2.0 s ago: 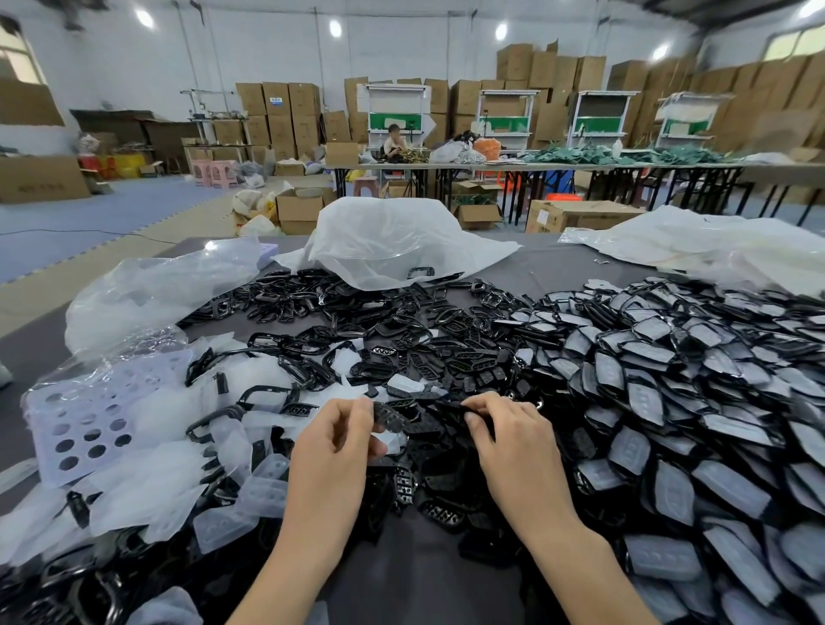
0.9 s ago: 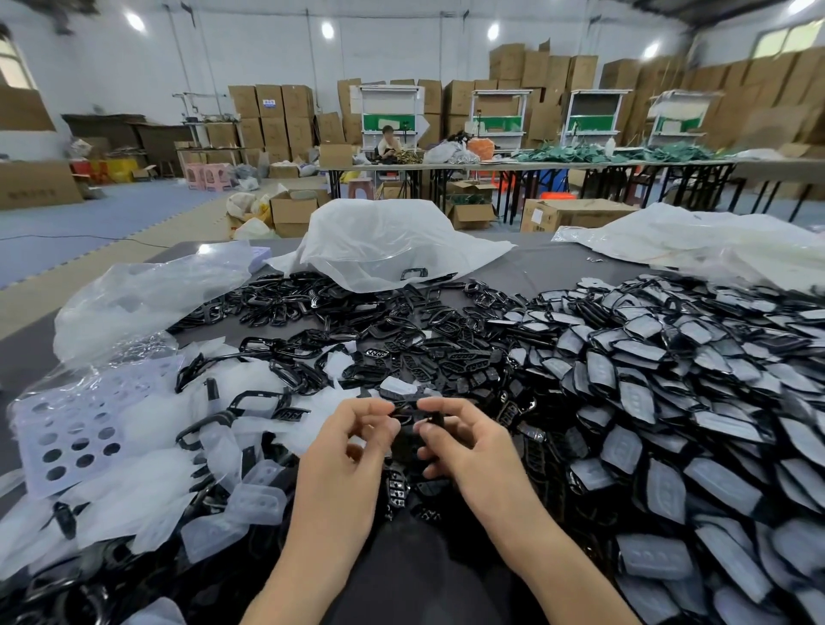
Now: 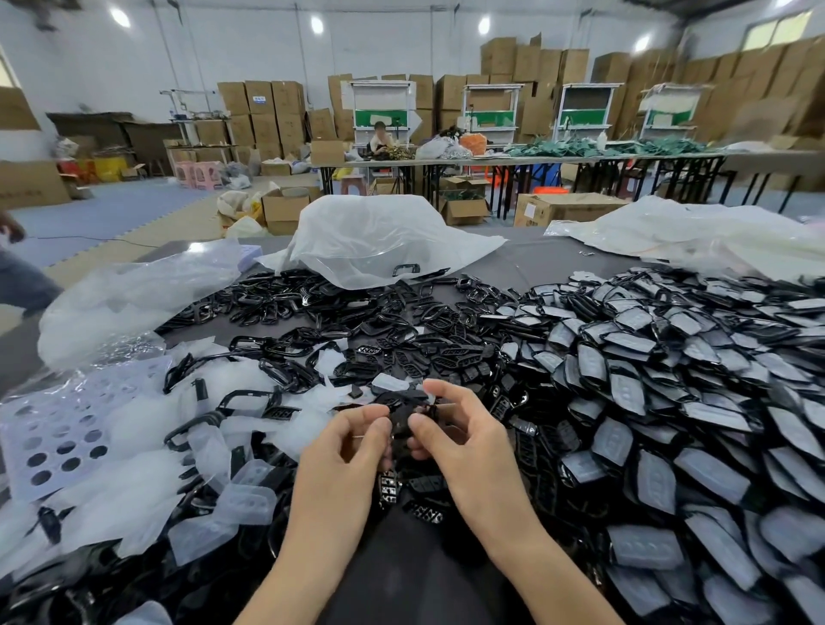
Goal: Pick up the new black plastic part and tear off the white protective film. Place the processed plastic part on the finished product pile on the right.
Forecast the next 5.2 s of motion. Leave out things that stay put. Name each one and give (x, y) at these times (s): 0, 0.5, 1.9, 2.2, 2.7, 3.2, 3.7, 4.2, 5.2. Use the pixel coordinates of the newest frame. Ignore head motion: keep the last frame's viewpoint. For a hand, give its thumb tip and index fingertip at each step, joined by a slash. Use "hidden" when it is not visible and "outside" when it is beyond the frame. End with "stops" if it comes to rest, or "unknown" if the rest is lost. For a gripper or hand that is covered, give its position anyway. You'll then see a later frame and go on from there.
black plastic key-shell frame: (415, 411) (393, 423) (440, 419) (439, 415) (446, 405) (419, 424) (410, 421) (419, 432) (428, 433)
black plastic button insert: (404, 415) (393, 425) (427, 420) (426, 415) (435, 403) hidden hidden hidden hidden
translucent white cover: hidden hidden hidden hidden (400, 429) (397, 430) (404, 423) (414, 432) (416, 435)
left hand: (382, 423)/(387, 414) (381, 419)/(381, 402) (338, 447)/(326, 438) (344, 428)/(341, 434) (382, 424)/(395, 408) (387, 420)/(385, 423) (387, 425)/(397, 410) (390, 429)/(401, 428) (403, 435)/(418, 432)
right hand: (413, 417)/(416, 390) (409, 420)/(394, 408) (428, 414)/(430, 403) (426, 411)/(426, 400) (449, 402)/(442, 390) (407, 420)/(398, 406) (409, 419)/(401, 408) (408, 426)/(405, 418) (410, 424)/(418, 422)

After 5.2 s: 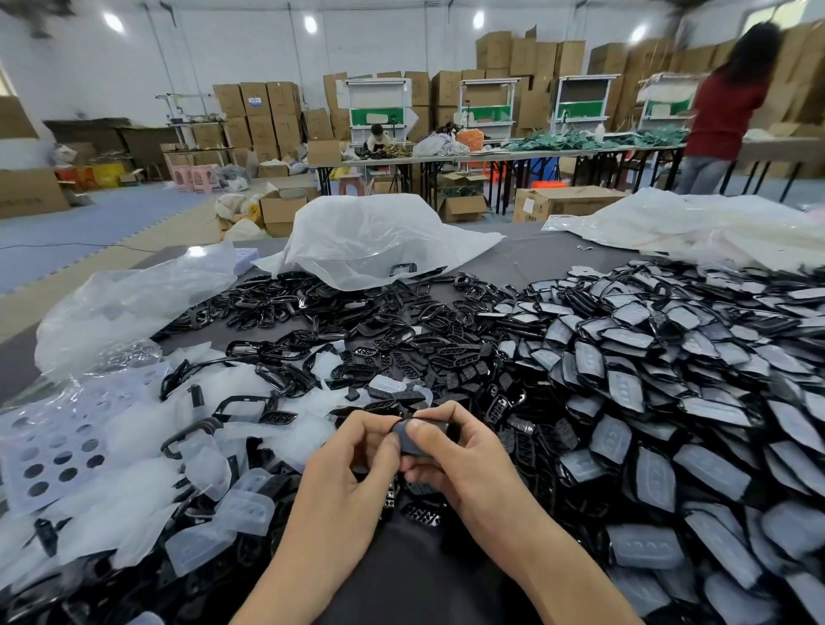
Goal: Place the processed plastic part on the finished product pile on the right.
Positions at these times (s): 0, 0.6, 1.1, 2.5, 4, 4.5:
black plastic key-shell frame: (423, 436) (448, 444) (440, 440) hidden hidden hidden
translucent white cover: (411, 437) (441, 440) (440, 440) hidden hidden hidden
black plastic key-shell frame: hidden hidden hidden (426, 421) (434, 421) (401, 436)
left hand: (398, 437)/(413, 435) (424, 476)/(446, 448) (396, 432)/(404, 413) (377, 438)/(380, 428) (384, 428)/(393, 414) (382, 429)/(380, 422)
right hand: (405, 427)/(413, 424) (426, 420)/(448, 430) (422, 417)/(446, 426) (422, 421)/(417, 409) (449, 413)/(433, 404) (407, 424)/(399, 426)

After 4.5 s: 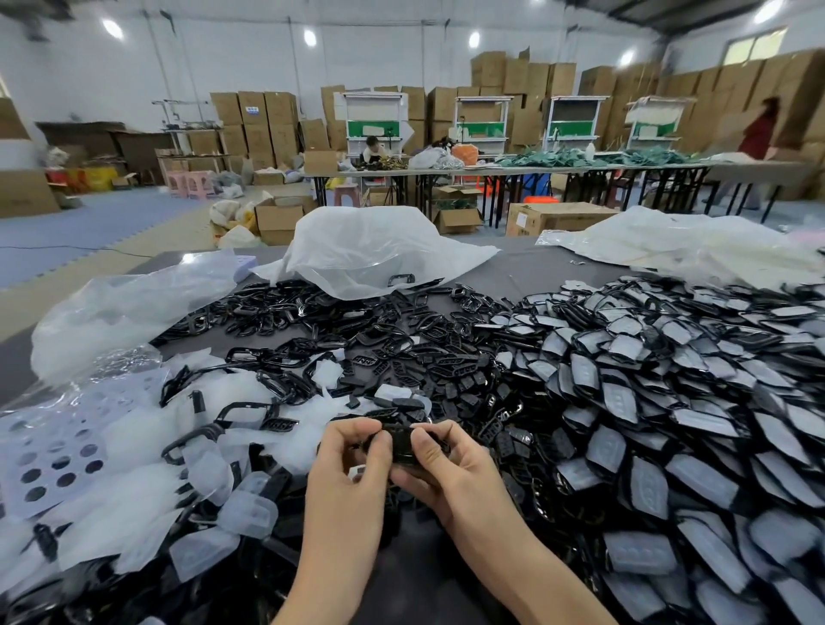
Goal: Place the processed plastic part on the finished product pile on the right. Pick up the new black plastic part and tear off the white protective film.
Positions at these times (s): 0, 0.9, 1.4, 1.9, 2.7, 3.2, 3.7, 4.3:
black plastic key-shell frame: (405, 443) (436, 427) (433, 414) (414, 429) (414, 444) (422, 457) (450, 458) (414, 458)
translucent white cover: hidden hidden (385, 425) (407, 453) (406, 445) (415, 460) (445, 456) (410, 464)
left hand: (385, 437)/(385, 430) (340, 420)/(332, 393) (369, 415)/(379, 410) (392, 444)/(392, 442) (384, 448)/(398, 440) (398, 455)/(419, 435) (420, 478)/(450, 460) (396, 443)/(407, 429)
right hand: (411, 432)/(402, 434) (433, 429)/(441, 425) (433, 417)/(441, 414) (413, 438)/(422, 429) (415, 434)/(411, 425) (405, 449)/(409, 447) (428, 435)/(450, 445) (401, 446)/(394, 445)

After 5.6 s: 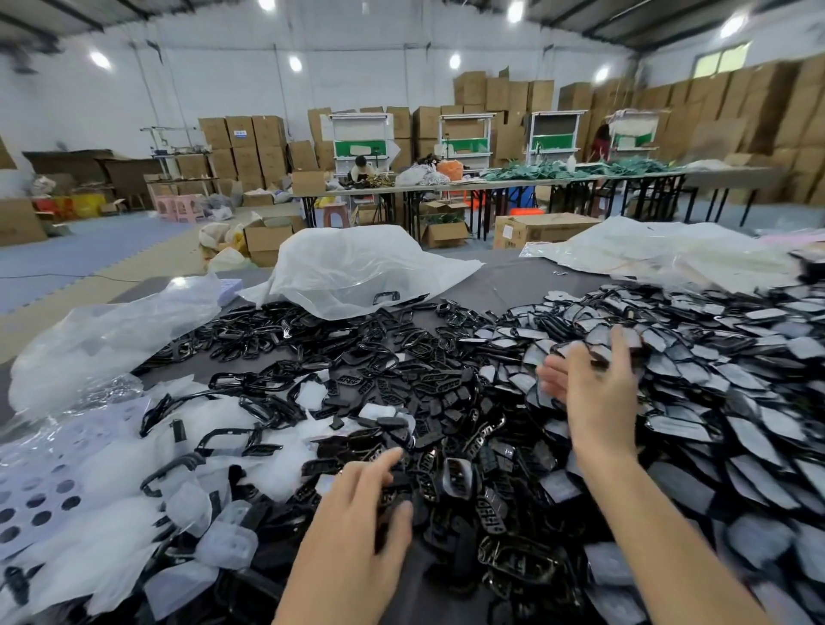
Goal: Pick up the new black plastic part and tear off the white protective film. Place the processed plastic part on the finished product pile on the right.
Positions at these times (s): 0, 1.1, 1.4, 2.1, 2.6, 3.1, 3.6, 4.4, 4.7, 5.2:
bunch of black plastic frames: (335, 336) (335, 336) (335, 336) (332, 339) (313, 372) (328, 399) (342, 414) stops
black plastic key-shell frame: hidden hidden hidden hidden hidden hidden hidden (456, 437) (457, 441) (427, 457)
left hand: (410, 504)/(412, 454) (360, 373)/(354, 374) (265, 338)/(246, 334) (335, 329)/(328, 335) (321, 382)/(314, 383) (294, 386)/(305, 370) (342, 371)/(336, 389) (394, 489)/(390, 491) (380, 473)/(390, 441) (381, 475)/(401, 454)
right hand: (576, 343)/(617, 318) (382, 351)/(385, 333) (401, 334)/(425, 319) (350, 327)/(344, 329) (337, 376)/(338, 386) (368, 387)/(355, 370) (383, 382)/(373, 360) (472, 437)/(456, 430) (467, 439)/(453, 430) (437, 452)/(420, 442)

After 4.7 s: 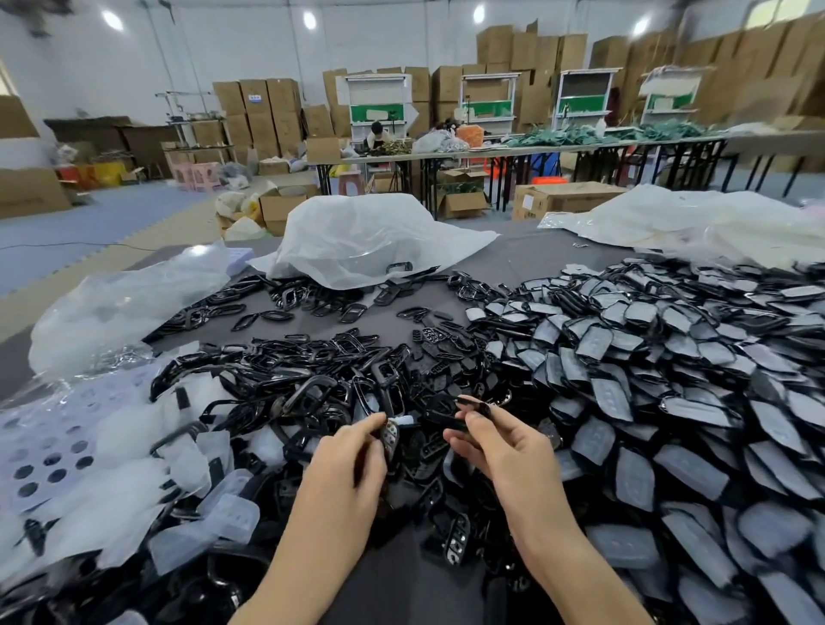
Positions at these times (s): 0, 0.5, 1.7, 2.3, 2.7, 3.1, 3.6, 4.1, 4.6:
black plastic key-shell frame: (458, 415) (426, 430) (415, 445) (469, 415) (438, 427) (419, 443) (417, 449) (424, 447) (424, 441)
black plastic button insert: (388, 439) (387, 441) (405, 447) (456, 413) (426, 420) hidden hidden hidden hidden
translucent white cover: (402, 420) (402, 420) (402, 420) (404, 420) (427, 447) (409, 443) (410, 450) (419, 448) (419, 443)
left hand: (379, 445)/(390, 413) (379, 446)/(399, 427) (397, 461)/(399, 438) (398, 421)/(397, 421) (407, 442)/(416, 437) (392, 437)/(392, 436) (421, 457)/(417, 435) (396, 451)/(406, 450) (399, 447)/(410, 441)
right hand: (469, 414)/(454, 404) (437, 426)/(419, 415) (417, 444)/(406, 429) (468, 411)/(464, 401) (433, 429)/(436, 415) (425, 427)/(408, 422) (417, 442)/(412, 431) (412, 450)/(413, 431) (431, 430)/(407, 425)

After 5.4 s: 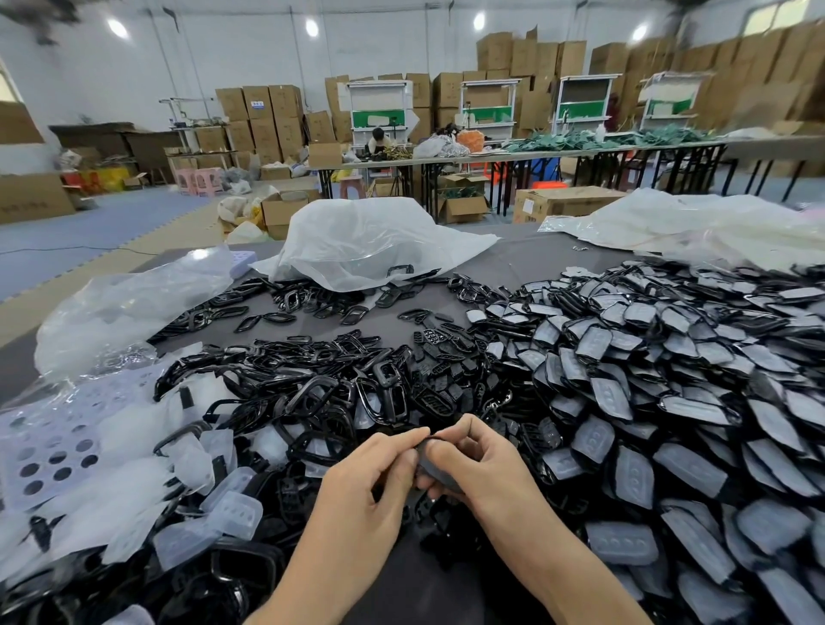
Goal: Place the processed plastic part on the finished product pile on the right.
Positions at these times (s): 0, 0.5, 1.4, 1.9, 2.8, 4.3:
black plastic key-shell frame: (440, 464) (462, 446) (419, 448) hidden hidden hidden
translucent white cover: (437, 468) (460, 447) (416, 446) hidden hidden hidden
black plastic key-shell frame: hidden hidden hidden hidden (438, 417) (404, 409)
left hand: (417, 452)/(441, 432) (448, 520)/(490, 498) (387, 437)/(403, 435) (509, 575)/(499, 462) (382, 440)/(392, 435) (348, 418)/(354, 412)
right hand: (425, 448)/(434, 449) (451, 424)/(470, 435) (410, 457)/(403, 427) (541, 341)/(598, 311) (432, 422)/(440, 390) (426, 414)/(406, 399)

